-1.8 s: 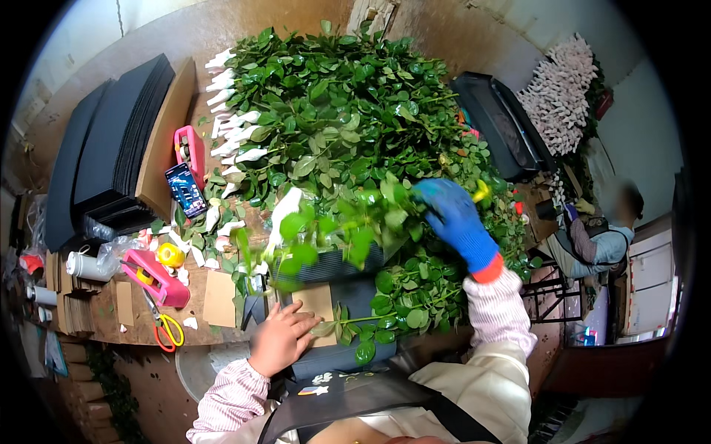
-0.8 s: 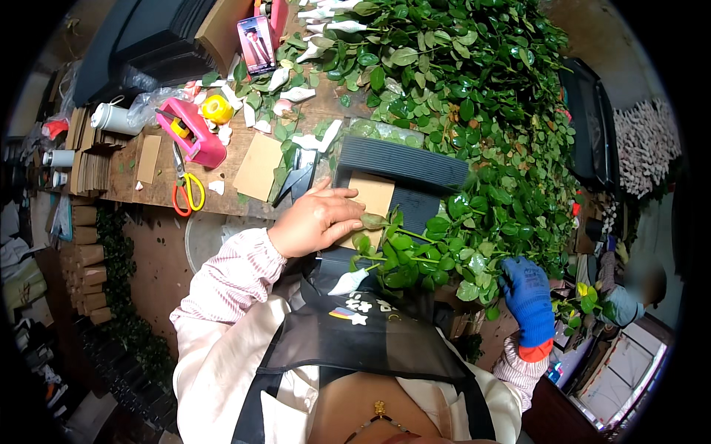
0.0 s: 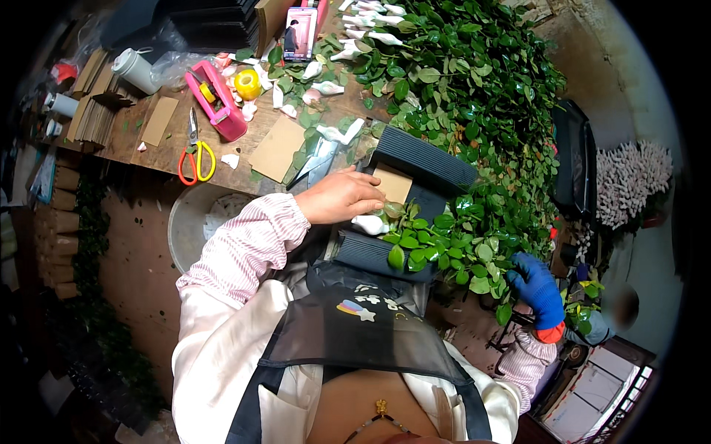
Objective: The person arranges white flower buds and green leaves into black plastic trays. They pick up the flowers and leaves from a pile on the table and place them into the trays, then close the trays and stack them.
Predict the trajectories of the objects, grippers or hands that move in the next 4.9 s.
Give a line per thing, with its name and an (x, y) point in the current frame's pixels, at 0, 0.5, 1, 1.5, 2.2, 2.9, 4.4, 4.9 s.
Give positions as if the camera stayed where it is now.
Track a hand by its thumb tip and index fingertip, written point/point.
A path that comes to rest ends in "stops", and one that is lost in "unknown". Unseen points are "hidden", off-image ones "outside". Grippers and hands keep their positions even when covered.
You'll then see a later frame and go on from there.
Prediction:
leafy rose with white-netted bud: (439, 244) (425, 246) (415, 249) stops
leafy rose with white-netted bud: hidden (444, 63) (444, 63) (453, 192) (406, 225) stops
leafy rose with white-netted bud: hidden hidden hidden (451, 52) (451, 52) (448, 214) hidden (439, 210)
leafy rose with white-netted bud: hidden hidden hidden hidden hidden hidden (499, 172) (459, 113)
leafy rose with white-netted bud: hidden hidden hidden hidden hidden hidden (453, 40) (481, 140)
left hand: (378, 209)/(382, 200) (367, 239)/(379, 212) (375, 227)/(377, 217) (375, 223)/(388, 189) (382, 219)/(384, 200) (379, 205)/(387, 172) (390, 195)/(391, 178) (391, 192)/(392, 177)
right hand: (511, 275)/(512, 262) (476, 260)/(480, 249) (482, 98)/(485, 81) (531, 209)/(527, 189) (476, 101)/(474, 87) (519, 244)/(521, 231) (546, 186)/(546, 161) (530, 155)/(529, 135)

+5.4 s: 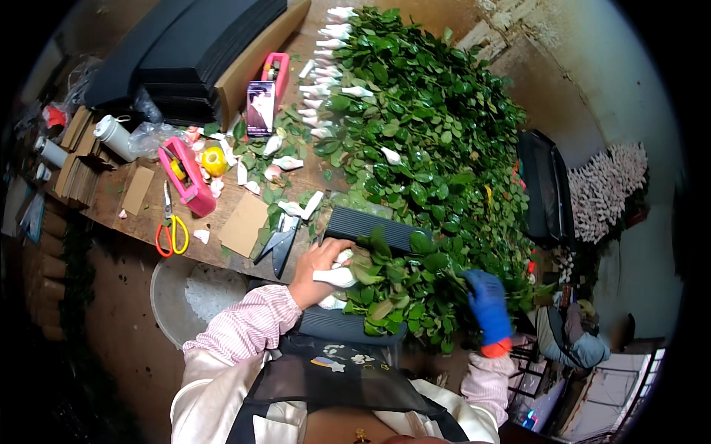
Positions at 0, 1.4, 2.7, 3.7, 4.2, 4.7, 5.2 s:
leafy rose with white-netted bud: (383, 313) (383, 313) (383, 313) (383, 313) (383, 313) (383, 313) (369, 314)
white net bud sleeves: hidden (328, 257) (282, 260) (283, 276) hidden hidden hidden
left hand: (348, 264)/(350, 246) (329, 260)/(318, 266) (276, 257)/(271, 267) (270, 265)/(272, 274) (316, 282)/(307, 266) (351, 320)/(341, 312) (349, 308)/(347, 295)
right hand: (467, 290)/(461, 275) (371, 268)/(380, 261) (359, 295)/(385, 273) (357, 310)/(362, 303) (365, 306)/(366, 305) (362, 318)/(357, 298) (368, 329)/(363, 305)

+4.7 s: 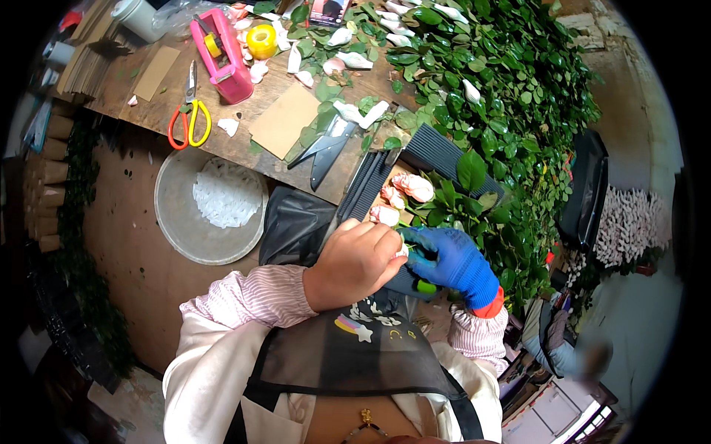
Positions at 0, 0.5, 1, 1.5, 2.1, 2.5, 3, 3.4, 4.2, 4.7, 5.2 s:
leafy rose with white-netted bud: (492, 120) (492, 120) (492, 120) (475, 134) (533, 141) (453, 122) stops
leafy rose with white-netted bud: hidden hidden hidden hidden (493, 50) (493, 50) (542, 46) (444, 98) stops
leafy rose with white-netted bud: hidden hidden hidden hidden hidden hidden hidden hidden (532, 30) (509, 79) (518, 154)
white net bud sleeve: hidden hidden hidden hidden hidden hidden hidden hidden outside (436, 82) (449, 124)
left hand: (398, 264)/(392, 252) (401, 250)/(401, 234) (262, 180)/(266, 168) (252, 204)/(248, 192) (356, 170)/(357, 163) (327, 202)/(324, 190) (325, 218)/(327, 211) (324, 216)/(326, 209) (326, 216)/(328, 210) (292, 45)/(282, 34) (336, 89)/(333, 70)
right hand: (408, 263)/(406, 238) (408, 276)/(409, 246) (435, 278)/(433, 246) (499, 183)/(503, 178) (560, 190)/(566, 177) (510, 80)/(516, 66) (561, 83)/(564, 71) (494, 93)/(497, 84) (557, 73)/(564, 71) (560, 95)/(558, 76) (575, 189)/(582, 165)

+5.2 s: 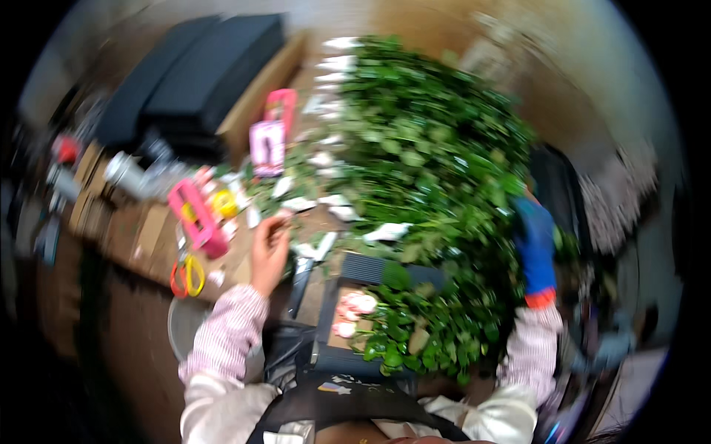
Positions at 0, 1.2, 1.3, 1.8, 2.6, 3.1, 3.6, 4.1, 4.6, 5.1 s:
leafy rose with white-netted bud: (455, 228) (427, 342) (428, 343) (393, 352) (372, 345) (368, 346) (373, 350) stops
white net bud sleeve: (386, 232) (345, 334) (349, 335) (351, 341) hidden hidden hidden hidden hidden hidden
left hand: (286, 236)/(280, 221) (343, 348)/(351, 330) (342, 345)/(350, 330) (341, 347)/(339, 337) (279, 332)/(273, 310) (343, 346)/(335, 292) (351, 338)/(341, 304) (354, 321)/(347, 305) (358, 310)/(351, 289) (358, 309)/(351, 292)
right hand: (521, 225)/(515, 202) (447, 344)/(444, 338) (449, 343)/(449, 334) (375, 349)/(382, 339) (370, 345)/(372, 339) (364, 334)/(368, 325) (364, 325)/(369, 313) (372, 315)/(382, 305) (371, 319)/(374, 304) (376, 310)/(370, 285)

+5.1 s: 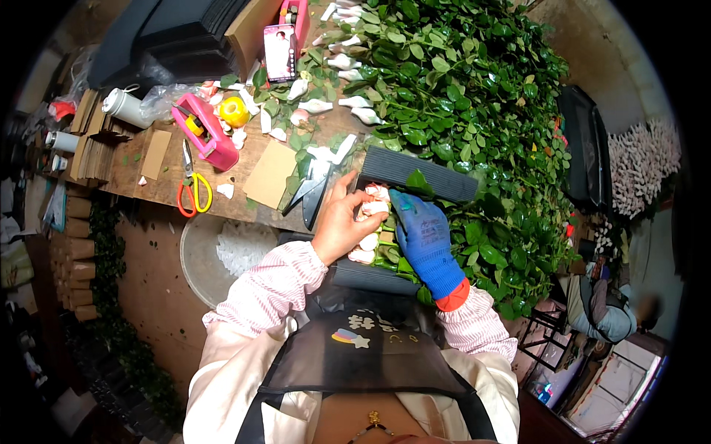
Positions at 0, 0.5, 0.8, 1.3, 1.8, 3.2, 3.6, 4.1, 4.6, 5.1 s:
black stapler: (310, 193) (310, 193) (310, 193) (310, 193) (310, 193) (310, 193) (313, 185) (329, 193) (346, 221) (325, 250)
brown cardboard piece: (270, 173) (275, 168) (268, 171) (381, 229) (383, 234) hidden hidden hidden hidden hidden
left hand: (381, 218)/(373, 199) (278, 193)/(254, 170) (263, 181)/(255, 186) (361, 222)/(361, 200) (374, 251)/(390, 198) (384, 248)/(393, 233) (327, 216)/(313, 195) (323, 231)/(320, 200) (320, 241)/(317, 221) (302, 243)/(303, 236)
right hand: (400, 220)/(395, 191) (424, 234)/(428, 205) (416, 245)/(420, 212) (405, 217)/(399, 223) (413, 307)/(415, 307) (415, 225)/(407, 210) (412, 243)/(405, 214) (415, 246)/(405, 216) (417, 243)/(406, 214) (422, 243)/(408, 213)

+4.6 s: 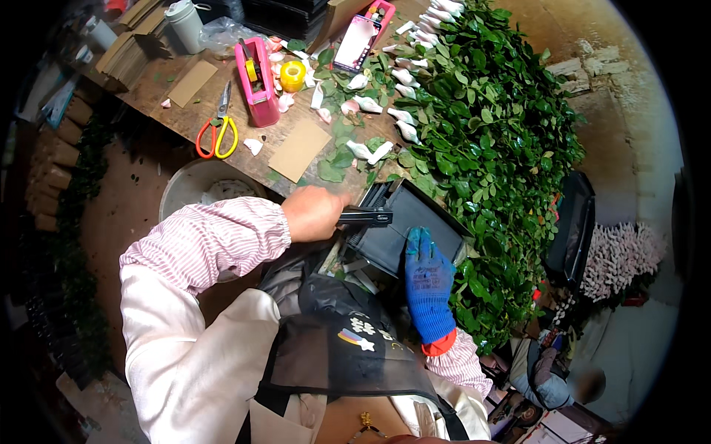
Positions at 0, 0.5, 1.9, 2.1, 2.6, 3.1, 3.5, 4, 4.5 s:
black stapler: (362, 218) (333, 237) (369, 176) (364, 179) (411, 276) (460, 288) (453, 289) (433, 284) (442, 284)
left hand: (334, 228)/(338, 208) (317, 223)/(321, 217) (354, 162)/(358, 158) (345, 166)/(354, 158) (397, 304)/(427, 238) (406, 269)/(450, 234) (408, 273)/(437, 239) (409, 270)/(437, 240) (410, 283)/(436, 249)
right hand: (419, 258)/(418, 229) (423, 260)/(421, 229) (416, 258)/(417, 231) (413, 262)/(418, 234) (389, 285)/(432, 236) (430, 300)/(437, 282) (431, 309)/(444, 291) (422, 302)/(439, 290) (429, 298)/(448, 287)

